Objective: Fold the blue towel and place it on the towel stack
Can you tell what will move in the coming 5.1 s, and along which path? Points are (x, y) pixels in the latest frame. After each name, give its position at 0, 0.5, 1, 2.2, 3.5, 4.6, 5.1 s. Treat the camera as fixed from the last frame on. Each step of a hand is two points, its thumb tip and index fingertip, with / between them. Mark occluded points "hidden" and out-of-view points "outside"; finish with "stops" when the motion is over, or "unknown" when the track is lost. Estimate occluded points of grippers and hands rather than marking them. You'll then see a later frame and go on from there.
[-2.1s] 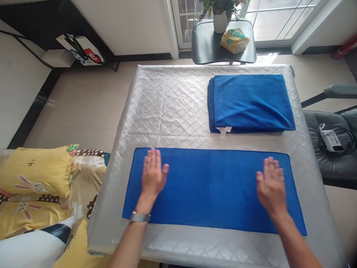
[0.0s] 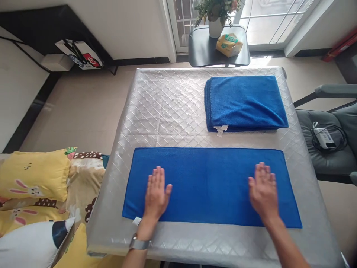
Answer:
left hand: (170, 185)/(162, 169) (181, 189)/(172, 173) (147, 194)/(135, 181) (149, 203)/(136, 189) (158, 209)/(145, 196) (142, 200)/(127, 189) (207, 193)/(197, 174)
right hand: (250, 180)/(259, 165) (234, 182)/(240, 168) (266, 191)/(275, 176) (268, 208)/(278, 192) (256, 210)/(265, 195) (277, 205)/(288, 189) (209, 186)/(212, 172)

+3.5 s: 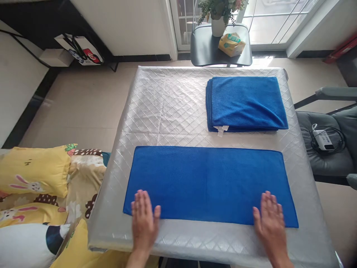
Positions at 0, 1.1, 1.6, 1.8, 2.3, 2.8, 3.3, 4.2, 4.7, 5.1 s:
left hand: (159, 206)/(146, 193) (144, 196)/(128, 186) (207, 192)/(198, 173) (169, 187)/(158, 173) (147, 188)/(134, 177) (146, 189)/(133, 178) (145, 189)/(133, 178) (192, 193)/(188, 176) (200, 187)/(192, 169) (141, 188)/(130, 175)
right hand: (255, 209)/(264, 194) (275, 204)/(287, 190) (209, 185)/(212, 171) (238, 186)/(244, 172) (276, 193)/(285, 181) (278, 193)/(285, 180) (278, 193)/(285, 181) (215, 190)/(217, 175) (210, 182)/(213, 168) (272, 188)/(281, 175)

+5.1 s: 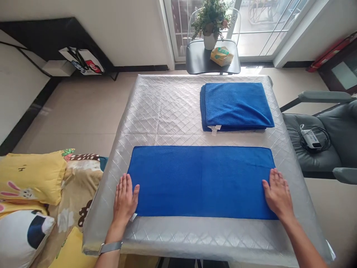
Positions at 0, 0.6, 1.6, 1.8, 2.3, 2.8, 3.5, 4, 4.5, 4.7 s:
left hand: (138, 185)/(128, 173) (206, 170)/(200, 153) (147, 155)/(141, 145) (144, 154)/(137, 144) (204, 161)/(200, 146) (148, 154)/(139, 144) (198, 162)/(193, 147) (151, 155)/(143, 144) stops
right hand: (263, 181)/(271, 169) (204, 165)/(206, 151) (259, 157)/(264, 147) (260, 157)/(266, 146) (201, 161)/(199, 147) (260, 156)/(266, 147) (209, 159)/(210, 146) (258, 158)/(265, 149) stops

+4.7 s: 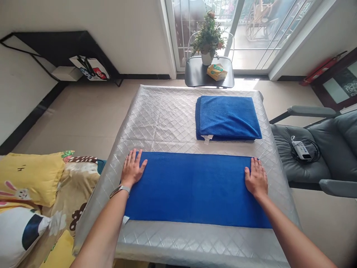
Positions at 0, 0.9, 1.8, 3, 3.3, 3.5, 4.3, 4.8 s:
left hand: (146, 159)/(141, 149) (146, 160)/(141, 149) (145, 159)/(140, 149) (144, 160)/(140, 149) (140, 158)/(134, 147) (185, 171)/(183, 156) (143, 159)/(136, 149) (193, 171)/(190, 156)
right hand: (247, 168)/(253, 158) (247, 167)/(254, 159) (248, 168)/(254, 158) (247, 166)/(251, 156) (239, 168)/(244, 156) (198, 170)/(199, 157) (247, 166)/(252, 156) (197, 172)/(197, 159)

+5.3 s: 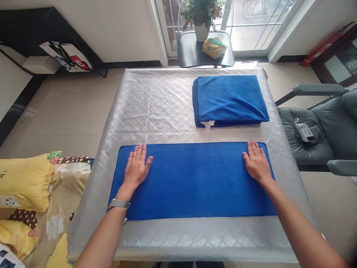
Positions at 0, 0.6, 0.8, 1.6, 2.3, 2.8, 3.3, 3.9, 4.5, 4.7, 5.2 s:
left hand: (152, 158)/(145, 145) (189, 172)/(186, 156) (197, 176)/(191, 159) (174, 200)/(167, 181) unknown
right hand: (244, 154)/(248, 142) (199, 172)/(199, 156) (195, 172)/(195, 157) (209, 192)/(211, 176) (265, 199)/(274, 184) (202, 197)/(203, 182) (252, 190)/(260, 176) (196, 189)/(195, 174) (262, 184)/(270, 170) (245, 179)/(253, 163) (205, 158)/(206, 144)

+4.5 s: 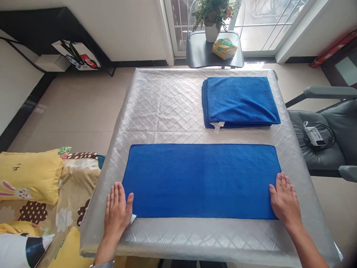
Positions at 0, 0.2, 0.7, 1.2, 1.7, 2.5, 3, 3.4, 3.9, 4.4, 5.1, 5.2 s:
right hand: (272, 187)/(281, 174) (255, 182)/(264, 166) (215, 159)/(216, 145) (266, 155)/(271, 144) (267, 155)/(270, 144) (267, 155)/(270, 144) (267, 155)/(270, 143) (268, 155)/(271, 142) (268, 155)/(272, 142) (267, 154)/(271, 143) (207, 159)/(209, 145) (219, 158)/(221, 144)

